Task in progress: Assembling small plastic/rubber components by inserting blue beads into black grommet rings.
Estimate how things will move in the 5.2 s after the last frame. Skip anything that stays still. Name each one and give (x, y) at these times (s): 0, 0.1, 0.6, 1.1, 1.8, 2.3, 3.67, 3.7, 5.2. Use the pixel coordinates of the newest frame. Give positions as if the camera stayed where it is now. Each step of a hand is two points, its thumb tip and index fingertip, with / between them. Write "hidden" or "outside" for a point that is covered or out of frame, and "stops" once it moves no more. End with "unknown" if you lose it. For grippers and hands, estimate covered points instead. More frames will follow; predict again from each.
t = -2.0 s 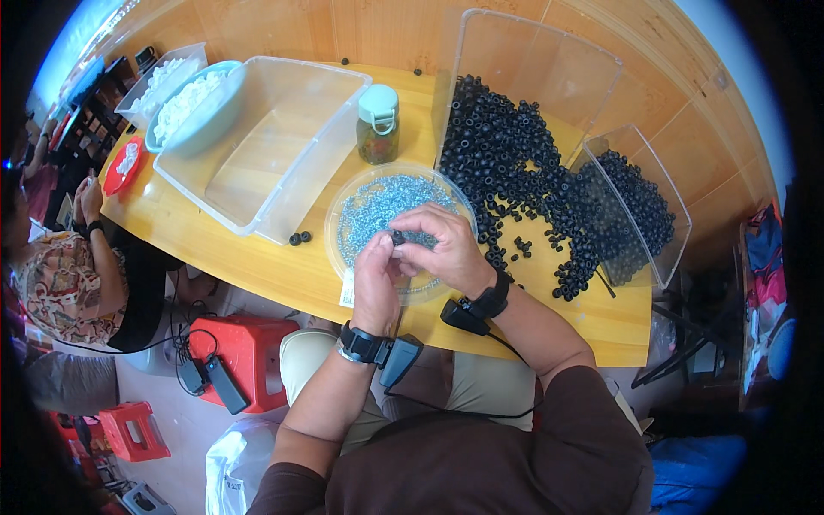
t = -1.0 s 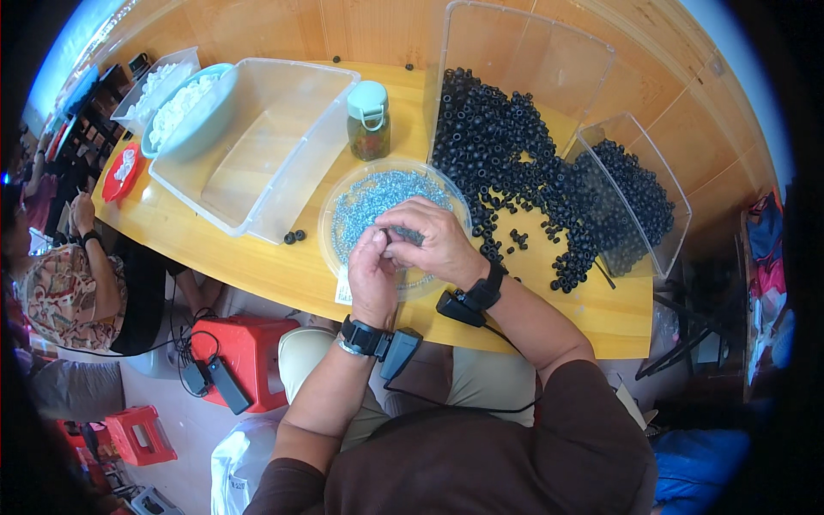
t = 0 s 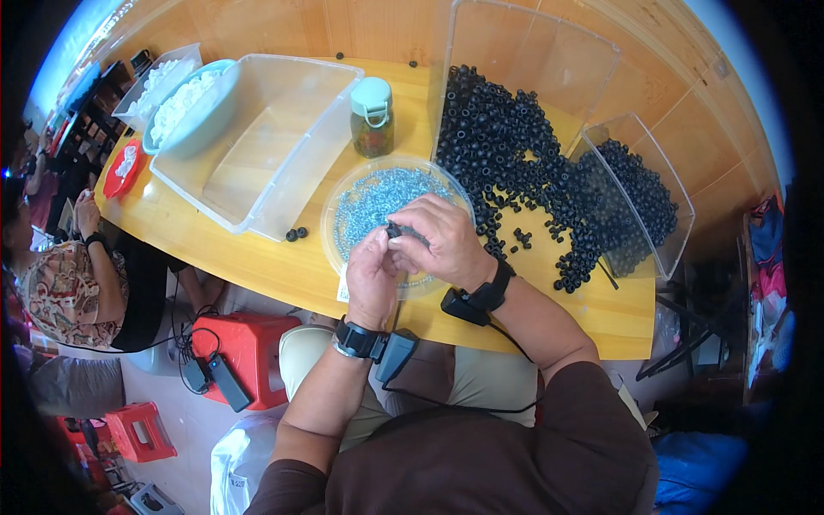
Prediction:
black grommet ring: (393, 230) (392, 230) (440, 171) hidden hidden hidden hidden hidden hidden
black grommet ring: hidden hidden hidden hidden (440, 206) (405, 233) (346, 217) (346, 218) (395, 233)
left hand: (377, 232)/(405, 232) (376, 231)/(402, 235) (367, 225)/(396, 236) (375, 225)/(399, 234) (396, 229)/(412, 227) (391, 231)/(410, 226) (331, 219)/(350, 220) (332, 219)/(350, 220) (385, 232)/(400, 234)
right hand: (399, 239)/(398, 220) (397, 238)/(397, 221) (445, 184)/(454, 167) (536, 152)/(534, 148) (452, 214)/(437, 182) (414, 237)/(403, 213) (412, 267)/(415, 269) (411, 267)/(415, 269) (415, 226)/(408, 223)

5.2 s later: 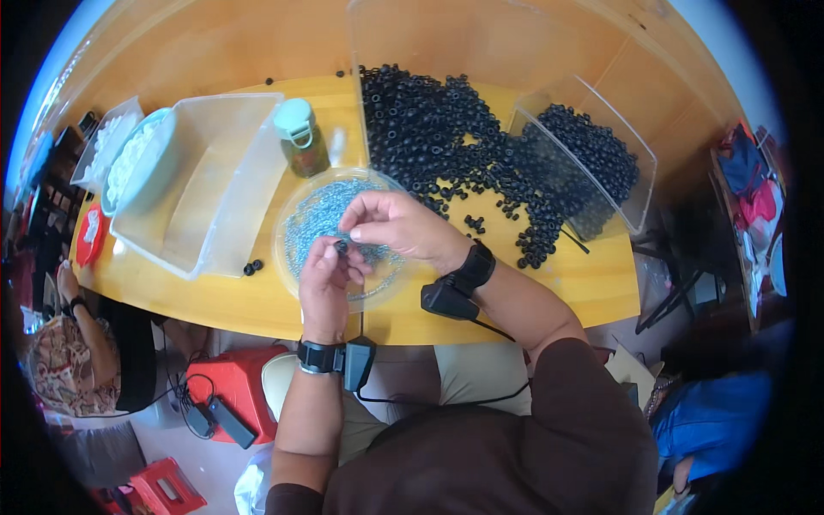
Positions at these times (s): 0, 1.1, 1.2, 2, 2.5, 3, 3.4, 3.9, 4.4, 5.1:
black grommet ring: (341, 246) (362, 252) (358, 252) (361, 255) (366, 253) (354, 248) (352, 251) (359, 253) (360, 251) (367, 251)
small black plug: hidden (379, 218) (361, 234) (370, 235) (366, 244) (370, 231) (363, 236) (366, 235) (370, 235) hidden
left hand: (331, 247)/(347, 246) (348, 250)/(365, 251) (344, 252)/(363, 249) (345, 256)/(367, 253) (353, 255)/(370, 249) (341, 250)/(362, 250) (338, 250)/(359, 251) (347, 252)/(367, 253) (348, 251)/(367, 251) (354, 250)/(370, 246)
right hand: (357, 236)/(351, 234) (388, 215)/(380, 205) (371, 234)/(362, 225) (377, 237)/(367, 233) (377, 245)/(368, 239) (379, 230)/(367, 223) (374, 231)/(362, 227) (374, 231)/(365, 228) (375, 229)/(375, 232) (374, 241)/(376, 239)

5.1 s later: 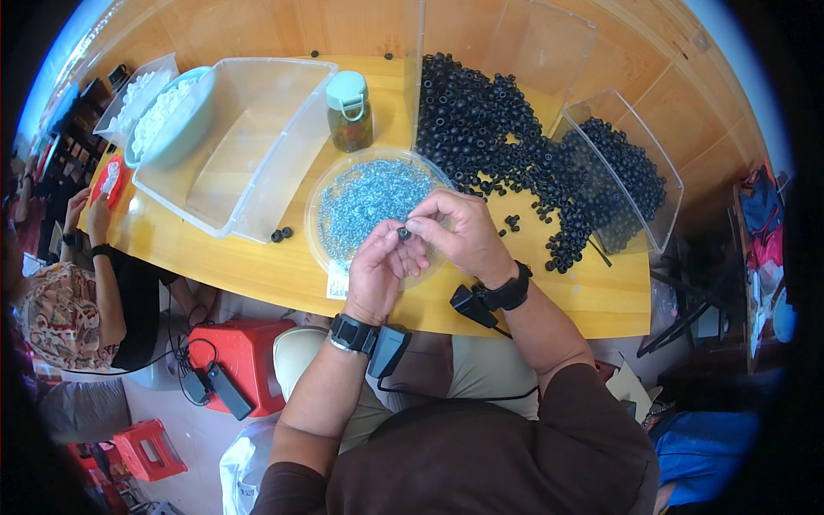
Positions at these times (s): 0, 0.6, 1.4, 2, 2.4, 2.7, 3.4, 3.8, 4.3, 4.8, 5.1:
left hand: (391, 230)/(407, 228) (396, 229)/(411, 234) (385, 226)/(403, 230) (389, 231)/(406, 230) (386, 231)/(405, 231) (386, 232)/(404, 234) (392, 233)/(410, 245) (391, 226)/(408, 241) (367, 221)/(386, 227) stops
right hand: (414, 223)/(416, 222) (412, 226)/(416, 219) (408, 240)/(409, 220) (409, 243)/(414, 224) (408, 242)/(414, 225) (409, 241)/(414, 227) (410, 245)/(418, 236) (411, 238)/(421, 233) (626, 149)/(638, 132) (493, 185)/(492, 180) (485, 187)/(488, 178)

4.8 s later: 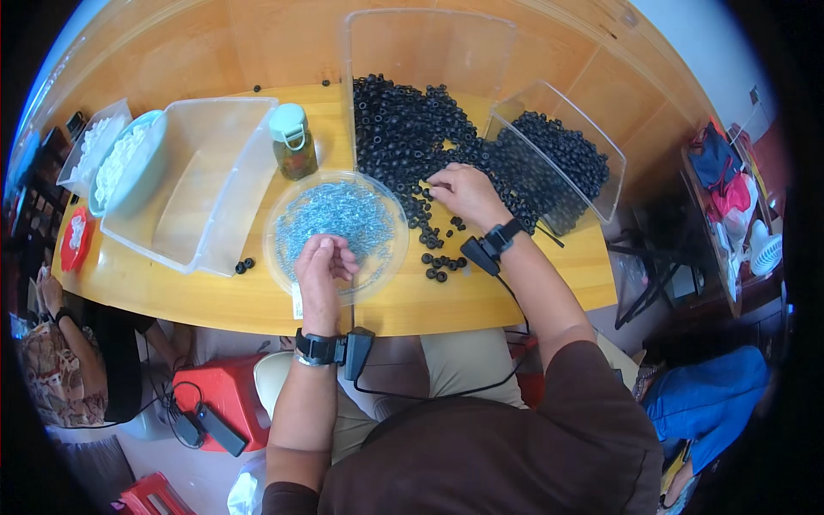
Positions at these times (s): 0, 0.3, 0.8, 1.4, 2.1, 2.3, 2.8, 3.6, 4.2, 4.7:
black grommet ring: hidden (434, 185) (360, 241) (341, 241) (294, 237) (291, 237) (297, 236) (333, 240) (334, 245) (323, 235)
left hand: (325, 239)/(342, 244) (324, 241)/(341, 243) (345, 241)/(363, 244) (334, 240)/(349, 236) (282, 240)/(298, 237) (279, 240)/(296, 238) (282, 238)/(299, 237) (323, 240)/(343, 237) (322, 243)/(340, 239) (314, 240)/(331, 241)
right hand: (435, 191)/(434, 186) (428, 194)/(430, 185) (369, 247)/(358, 237) (352, 246)/(332, 236) (368, 259)/(370, 262) (374, 246)/(374, 248) (363, 265)/(367, 266) (342, 238)/(337, 232) (346, 253)/(340, 237) (456, 227)/(455, 223)

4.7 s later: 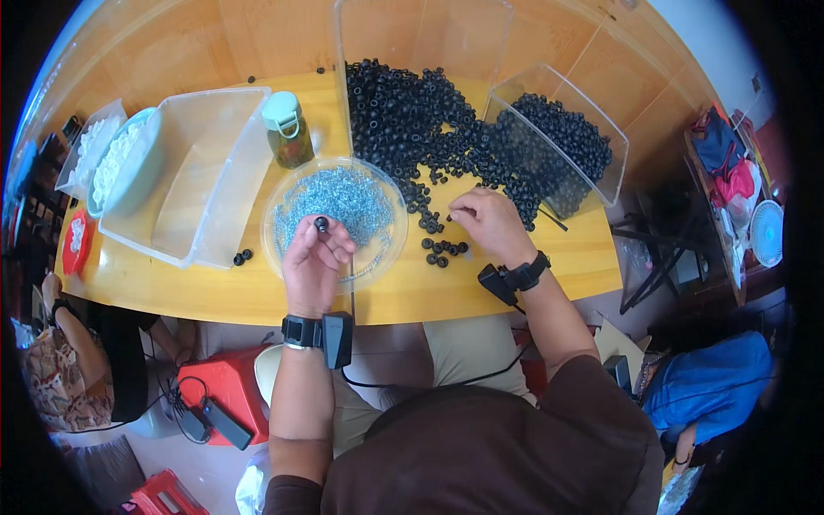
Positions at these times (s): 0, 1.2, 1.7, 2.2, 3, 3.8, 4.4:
black grommet ring: (321, 224) (350, 238) (343, 228) (349, 234) (351, 236) (351, 235) (365, 242)
small black plug: (449, 218) (364, 230) (368, 248) (363, 252) hidden (371, 248) (385, 250)
left hand: (311, 229)/(329, 230) (335, 239)/(355, 237) (332, 234)/(344, 227) (346, 240)/(353, 233) (347, 240)/(353, 235) (343, 238)/(353, 234) (363, 248)/(365, 238)
right hand: (457, 212)/(456, 208) (372, 235)/(364, 231) (368, 238)/(360, 242) (364, 235)/(358, 247) (360, 247)/(367, 243) (368, 236)/(369, 247) (377, 236)/(381, 249)

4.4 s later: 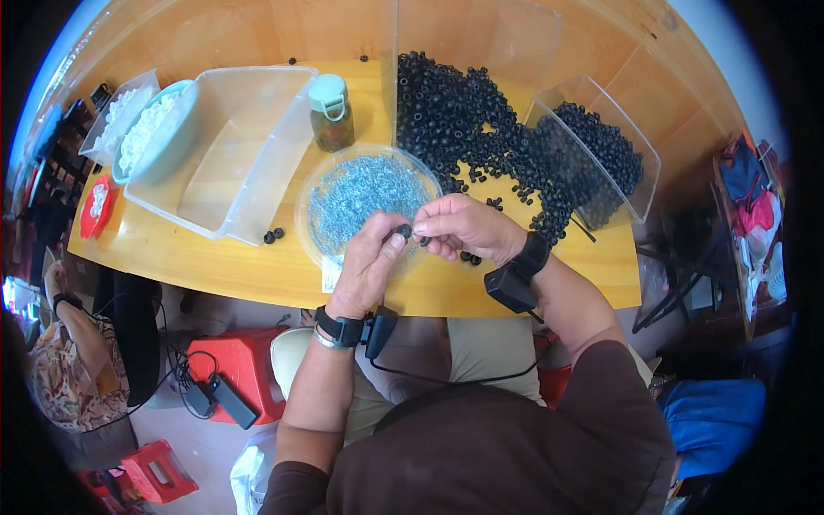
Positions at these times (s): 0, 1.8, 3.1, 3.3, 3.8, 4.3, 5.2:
black grommet ring: (404, 230) (383, 221) stops
small black plug: (424, 241) (387, 208) hidden hidden hidden hidden hidden
left hand: (402, 237)/(404, 227) (368, 219)/(392, 226) (373, 220)/(396, 228) (372, 219)/(394, 228) (377, 220)/(397, 229) stops
right hand: (417, 226)/(419, 239) (397, 203)/(386, 200) (401, 218)/(393, 214) (406, 217)/(392, 213) (403, 213)/(394, 211) (399, 226)/(392, 213) (388, 236)/(391, 215)

